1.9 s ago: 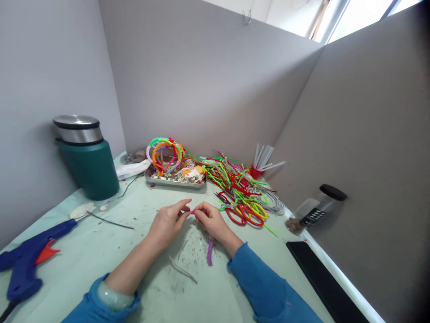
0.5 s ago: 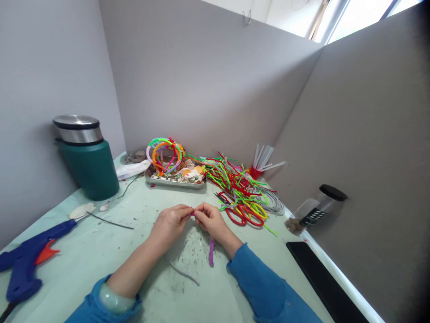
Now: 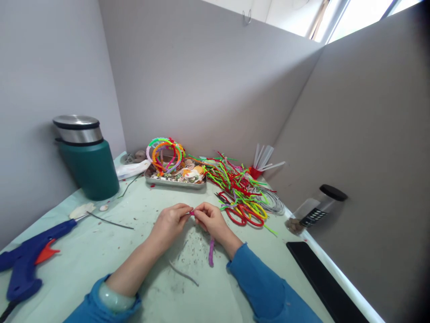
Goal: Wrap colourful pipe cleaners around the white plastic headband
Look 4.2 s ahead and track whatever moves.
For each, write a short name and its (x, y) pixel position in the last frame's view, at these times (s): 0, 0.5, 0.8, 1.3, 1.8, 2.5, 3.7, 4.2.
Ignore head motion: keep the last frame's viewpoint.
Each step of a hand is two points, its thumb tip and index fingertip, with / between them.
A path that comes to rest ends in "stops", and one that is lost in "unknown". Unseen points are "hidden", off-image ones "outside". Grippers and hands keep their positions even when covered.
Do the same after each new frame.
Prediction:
left hand: (187, 215)/(196, 212) (193, 214)/(193, 222) (195, 214)/(193, 215) (193, 212)/(190, 223) (193, 216)/(192, 219) (192, 217)/(187, 225) (191, 217)/(187, 222) (195, 209)/(187, 222)

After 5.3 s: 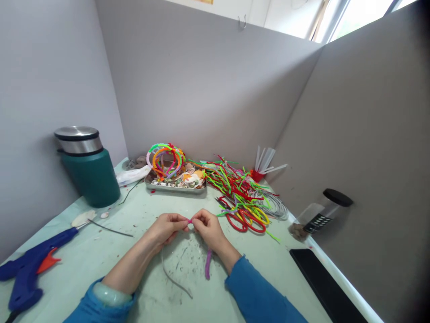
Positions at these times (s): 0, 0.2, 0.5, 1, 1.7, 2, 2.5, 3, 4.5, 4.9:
white headband partly wrapped in pink and purple: (189, 222) (189, 223) (189, 222) (188, 222) (194, 225) (196, 227) (196, 227) (196, 227) (196, 228) (200, 236)
left hand: (191, 221)/(188, 224) (191, 221)/(188, 224) (192, 221)/(189, 226) (189, 221)/(186, 227) (193, 219)/(190, 228) (197, 220)/(192, 231) (197, 220)/(190, 232) (197, 221)/(191, 232) (195, 221)/(191, 233) (196, 230)/(196, 238)
right hand: (194, 221)/(194, 223) (194, 222)/(193, 223) (194, 221)/(193, 223) (193, 222)/(192, 224) (214, 206)/(212, 208) (245, 199)/(243, 194) (256, 197)/(253, 197) (248, 199)/(245, 200) unknown

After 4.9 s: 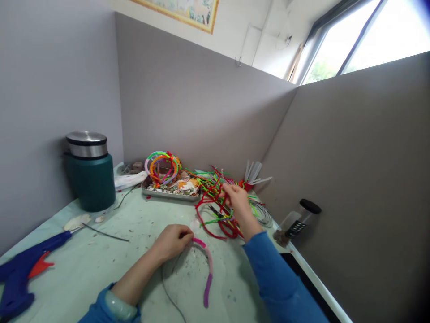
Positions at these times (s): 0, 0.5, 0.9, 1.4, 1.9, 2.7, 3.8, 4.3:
red pipe cleaner: (201, 206) (190, 210) (186, 184) (187, 212) (189, 213) (204, 209) (200, 213) (200, 204)
red pipe cleaner: (214, 199) (201, 199) (207, 202) (201, 200) stops
left hand: (192, 234)/(191, 242) (189, 218)/(189, 226) (177, 206)/(180, 203) (187, 220)/(189, 219) (182, 222)/(185, 222) (188, 224)/(187, 225) (181, 224)/(181, 224) (190, 224)/(192, 229)
right hand: (225, 183)/(223, 189) (202, 207)/(193, 210) (217, 205)/(218, 200) (213, 205)/(204, 216) (203, 210)/(196, 220) (191, 220)/(190, 223) (205, 211)/(203, 217) (199, 215)/(196, 219)

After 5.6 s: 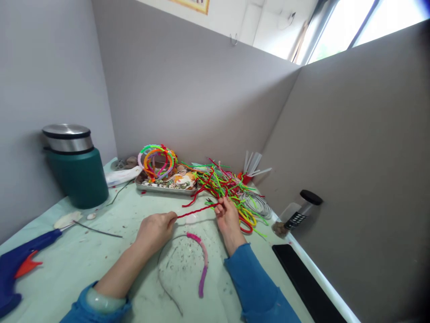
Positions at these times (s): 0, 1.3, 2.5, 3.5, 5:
white headband partly wrapped in pink and purple: (190, 235) (190, 235) (190, 235) (190, 223) (187, 224)
red pipe cleaner: (207, 207) (200, 201) stops
left hand: (174, 219)/(176, 220) (185, 221)/(186, 224) (184, 222)/(182, 227) (182, 221)/(187, 219) (183, 222)/(183, 228)
right hand: (224, 197)/(225, 200) (190, 209)/(192, 219) (190, 212)/(190, 218) (194, 209)/(193, 215) (193, 210)/(193, 218)

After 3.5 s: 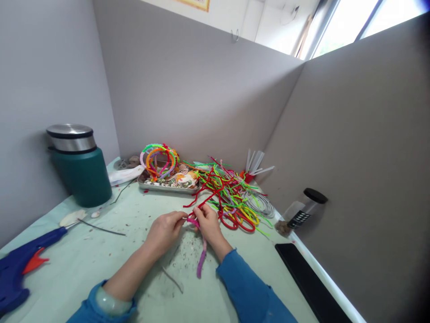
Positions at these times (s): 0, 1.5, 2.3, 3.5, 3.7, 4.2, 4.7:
white headband partly wrapped in pink and purple: (191, 222) (189, 222) (189, 223) (195, 222) (194, 219) (192, 215) (188, 209)
red pipe cleaner: (204, 201) (203, 200) (198, 196) (196, 197) (195, 200) stops
left hand: (184, 220)/(189, 218) (185, 221)/(185, 227) (189, 223)/(190, 226) (189, 224)/(191, 225) (188, 221)/(191, 221) (187, 217)/(190, 217) (184, 212)/(184, 217)
right hand: (196, 207)/(195, 213) (195, 208)/(195, 216) (189, 215)/(193, 222) (192, 214)/(195, 220) (191, 214)/(193, 220) (189, 215)/(189, 221) (193, 210)/(192, 211)

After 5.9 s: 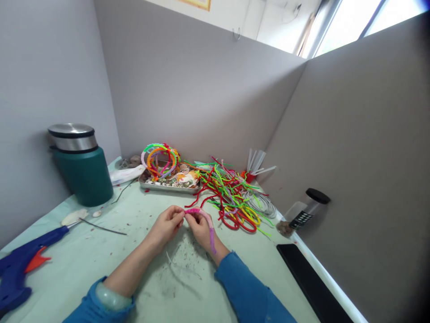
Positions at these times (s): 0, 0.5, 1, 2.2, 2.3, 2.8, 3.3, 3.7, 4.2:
red pipe cleaner: (203, 203) (203, 203) (203, 203) (192, 229) (189, 229) (189, 237) (189, 240) (190, 242) (192, 240)
left hand: (189, 211)/(185, 214) (187, 212)/(185, 216) (183, 211)/(183, 212) (187, 213)/(185, 217) (188, 214)/(186, 217) (186, 215)/(186, 219) (186, 216)/(186, 219) (187, 217)/(186, 218) (182, 222)/(186, 219)
right hand: (187, 215)/(184, 218) (188, 215)/(184, 218) (186, 217)/(184, 224) (192, 211)/(190, 212) (189, 217)/(188, 215) (190, 219)/(188, 217) stops

